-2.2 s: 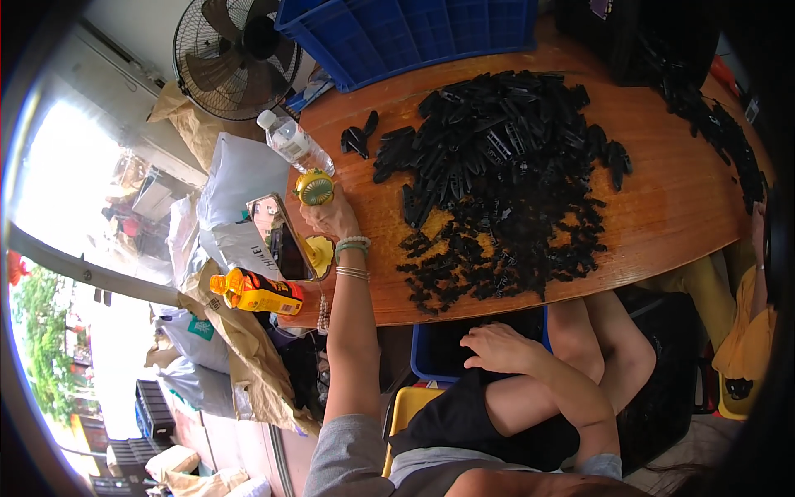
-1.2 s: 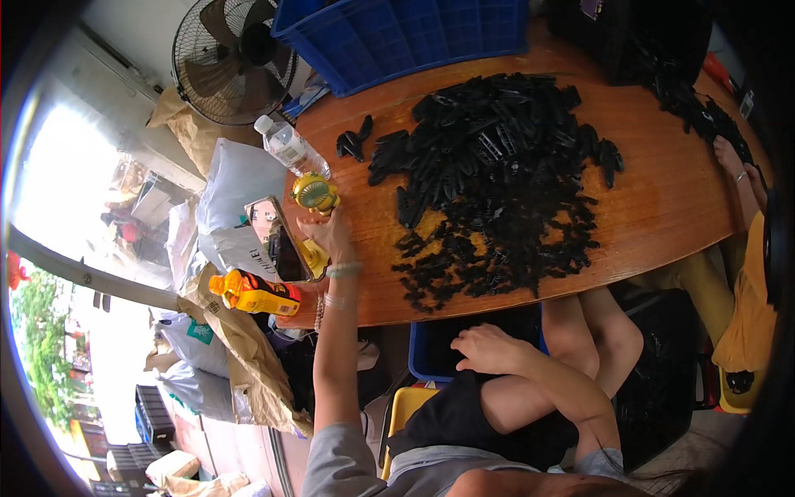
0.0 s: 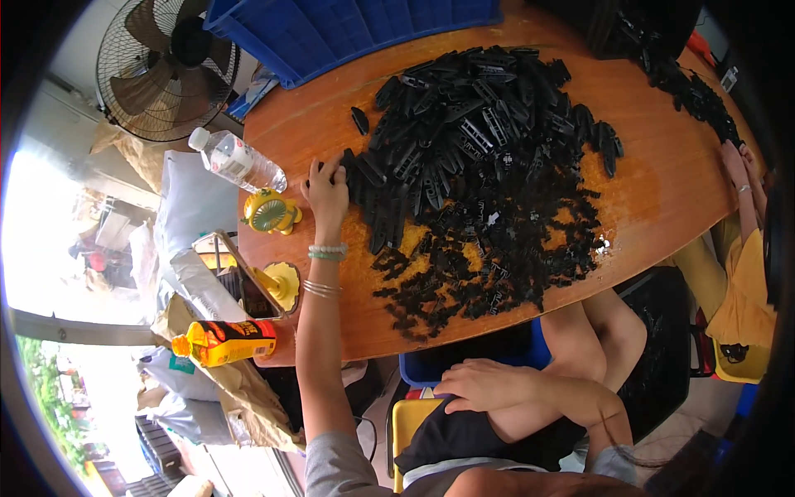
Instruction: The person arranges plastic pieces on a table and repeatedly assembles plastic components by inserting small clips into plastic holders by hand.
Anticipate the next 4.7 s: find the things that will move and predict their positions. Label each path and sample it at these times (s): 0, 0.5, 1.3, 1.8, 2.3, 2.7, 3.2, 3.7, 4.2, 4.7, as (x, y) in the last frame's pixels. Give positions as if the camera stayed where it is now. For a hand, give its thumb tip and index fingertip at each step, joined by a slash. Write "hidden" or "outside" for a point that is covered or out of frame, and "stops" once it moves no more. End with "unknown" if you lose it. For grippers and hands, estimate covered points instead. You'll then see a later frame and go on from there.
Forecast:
small yellow and green fan: (270, 212) (270, 212) (257, 188) (488, 431) (502, 462) (507, 455) stops
black plastic holder: hidden (341, 231) (345, 264) (345, 264) (345, 264) (345, 264) (345, 264) (334, 267) (410, 309) (440, 322)
black plastic holder: hidden (325, 211) (331, 236) stops
black plastic holder: (326, 165) (336, 196) (339, 202) stops
left hand: (332, 171)/(333, 158) (316, 232)/(311, 216) (280, 202)/(263, 179) (481, 425)/(501, 393) (498, 471)/(526, 436) (477, 431)/(484, 413) (298, 282)/(296, 275) (329, 267)/(319, 259) (383, 309)/(385, 291) (434, 326)/(425, 307)
right hand: (444, 412)/(434, 391) (437, 292)/(434, 288) (450, 261)/(446, 253) (505, 272)/(503, 266) (510, 288)/(506, 284) (522, 284)/(515, 278) (438, 268)/(434, 264) (437, 263)/(435, 257) (456, 264)/(461, 254) (479, 288)/(468, 271)

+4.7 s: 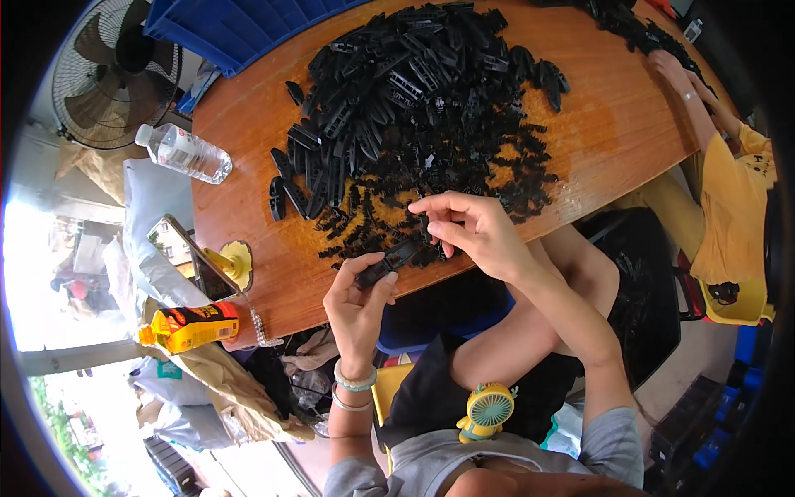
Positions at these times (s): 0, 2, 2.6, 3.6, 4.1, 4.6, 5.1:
black plastic holder: (277, 198) (286, 190) (372, 270) (440, 311) hidden hidden hidden
black plastic holder: (296, 199) (296, 199) (296, 199) (296, 199) (291, 203) (373, 251) (402, 274)
small black clip: (424, 225) hidden (384, 262) hidden hidden hidden hidden
small black clip: hidden hidden hidden hidden hidden (399, 235) (411, 265)
left hand: (390, 274)/(379, 255) (283, 207)/(274, 198) (373, 283)/(360, 265) (390, 305)/(385, 285) (290, 199)/(286, 209) (378, 277)/(359, 253) (411, 278)/(392, 261)
right hand: (430, 226)/(416, 210) (406, 204)/(410, 204) (410, 260)/(401, 250) (454, 306)/(448, 290) (421, 190)/(417, 185) (416, 238)/(407, 226) (428, 260)/(422, 249)

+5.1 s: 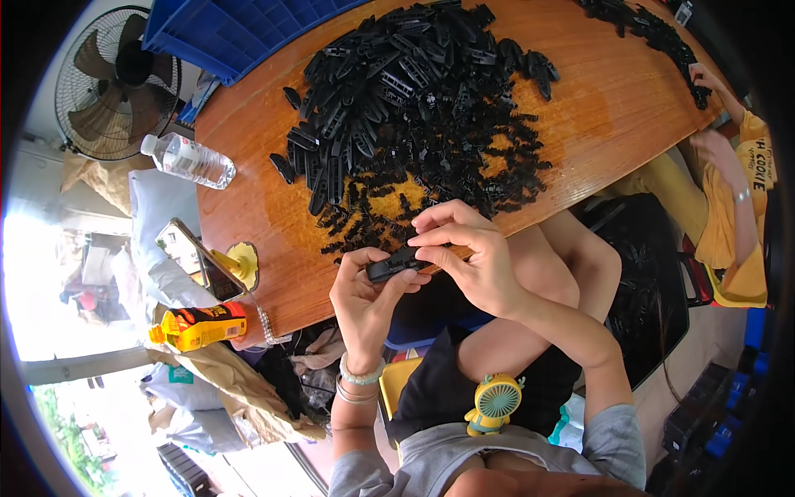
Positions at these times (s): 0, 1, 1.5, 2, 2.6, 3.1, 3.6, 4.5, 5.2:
black plastic holder: (318, 194) (318, 192) (326, 222) (404, 234) (393, 265) (419, 290) hidden hidden hidden
black plastic holder: (335, 181) (335, 181) (335, 181) (335, 181) (335, 181) (335, 181) (323, 194) (400, 248) (393, 260)
small black clip: hidden hidden (382, 199) (419, 236) (407, 256) hidden hidden hidden hidden
left hand: (406, 270)/(388, 254) (316, 197)/(306, 191) (304, 234)/(306, 224) (395, 259)/(389, 232) (401, 271)/(394, 250) (370, 251)/(360, 230) (314, 196)/(312, 184) (400, 261)/(379, 225) (395, 268)/(383, 256)
right hand: (421, 250)/(415, 240) (378, 194)/(378, 191) (389, 196)/(377, 183) (431, 238)/(418, 227) (424, 261)/(420, 246) (430, 272)/(429, 264) (388, 190)/(386, 187) (409, 238)/(403, 230) (417, 265)/(414, 245)

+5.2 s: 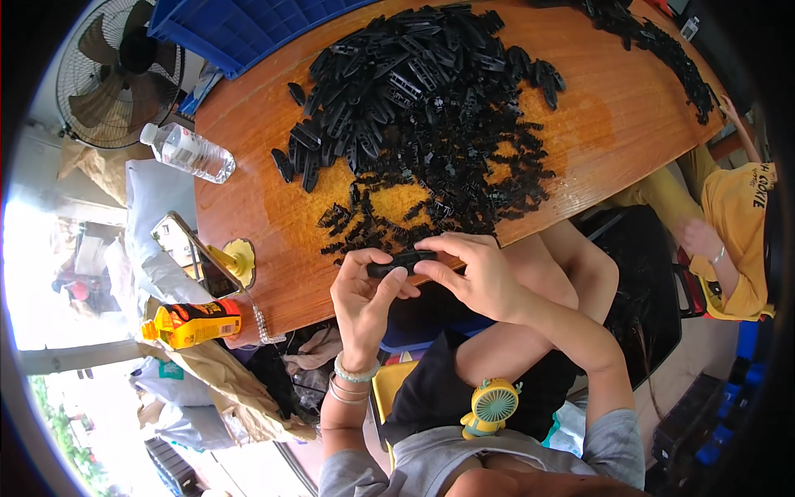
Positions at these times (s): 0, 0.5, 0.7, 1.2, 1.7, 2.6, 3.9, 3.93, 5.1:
black plastic holder: (282, 165) (282, 165) (280, 162) (400, 231) (417, 261) (406, 271) hidden hidden hidden
black plastic holder: (311, 171) (311, 171) (311, 171) (311, 171) (311, 171) (311, 171) (311, 171) (310, 169) (408, 272)
small black clip: hidden hidden hidden (423, 225) (422, 251) (413, 266) hidden hidden hidden
left hand: (399, 271)/(386, 258) (289, 183)/(283, 183) (287, 167)/(274, 176) (368, 242)/(377, 226) (397, 258)/(391, 225) (400, 282)/(399, 259) (304, 183)/(296, 179) (305, 175)/(297, 172) (414, 281)/(391, 264)
right hand: (420, 269)/(418, 248) (414, 221)/(413, 223) (409, 203)/(404, 204) (439, 218)/(427, 211) (435, 252)/(429, 243) (434, 262)/(431, 257) (394, 223)/(401, 223) (391, 219)/(398, 218) (438, 267)/(433, 258)

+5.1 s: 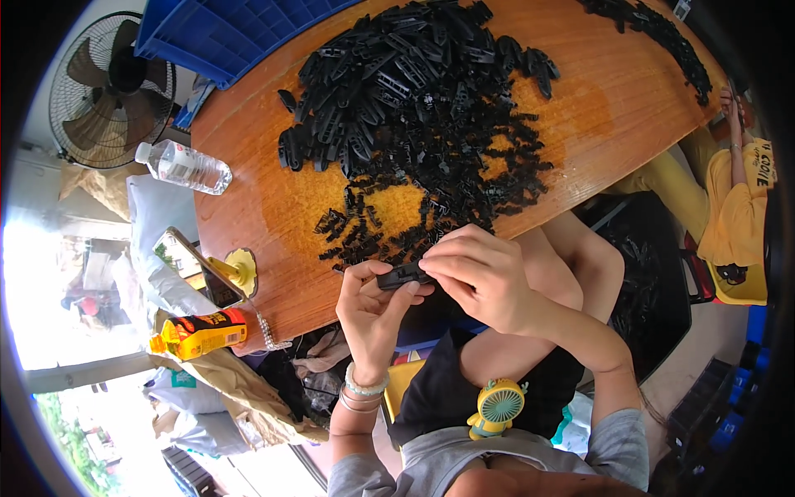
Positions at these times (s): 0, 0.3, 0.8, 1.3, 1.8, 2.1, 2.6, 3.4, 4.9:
black plastic holder: hidden hidden hidden hidden (281, 153) (365, 227) (400, 257) hidden hidden
small black clip: hidden hidden hidden hidden hidden (404, 217) (413, 251) hidden hidden
left hand: (412, 283)/(389, 267) (409, 286)/(387, 272) (410, 288)/(388, 278) (335, 250)/(331, 248) (290, 162)/(281, 169) (330, 218)/(336, 210) (397, 268)/(382, 244) (305, 184)/(300, 177) (315, 211)/(307, 194)
right hand: (436, 269)/(430, 260) (434, 275)/(427, 267) (428, 286)/(424, 269) (423, 272)/(426, 267) (380, 211)/(388, 202) (422, 219)/(409, 203) (429, 251)/(431, 243) (417, 251)/(422, 248) (439, 210)/(429, 208)

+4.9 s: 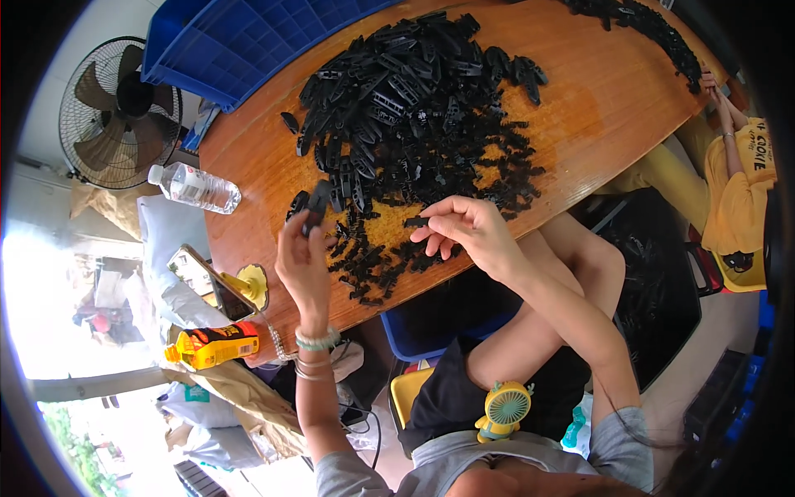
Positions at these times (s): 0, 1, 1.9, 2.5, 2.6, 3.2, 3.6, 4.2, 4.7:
black plastic holder: (316, 207) (387, 278) (392, 280) (396, 286) (394, 287) (408, 311) hidden hidden hidden
black plastic holder: hidden (307, 220) (307, 220) (307, 220) (307, 220) (307, 220) (307, 219) (295, 212) (373, 261)
small black clip: (416, 222) (396, 268) (400, 273) (403, 280) (402, 280) hidden hidden hidden hidden
small black clip: hidden hidden hidden hidden hidden hidden hidden (389, 226) (472, 292)
left hand: (313, 232)/(304, 216) (387, 291)/(377, 268) (397, 286)/(385, 267) (402, 294)/(390, 274) (400, 292)/(390, 274) (391, 312)/(386, 296) (307, 232)/(294, 225) (294, 226)/(287, 218) (359, 283)/(359, 266)
right hand: (427, 223)/(418, 222) (408, 268)/(410, 261) (417, 270)/(416, 264) (417, 276)/(418, 270) (418, 277)/(420, 271) (426, 309)/(421, 289) (373, 220)/(374, 218) (403, 224)/(392, 222) (483, 269)/(469, 279)

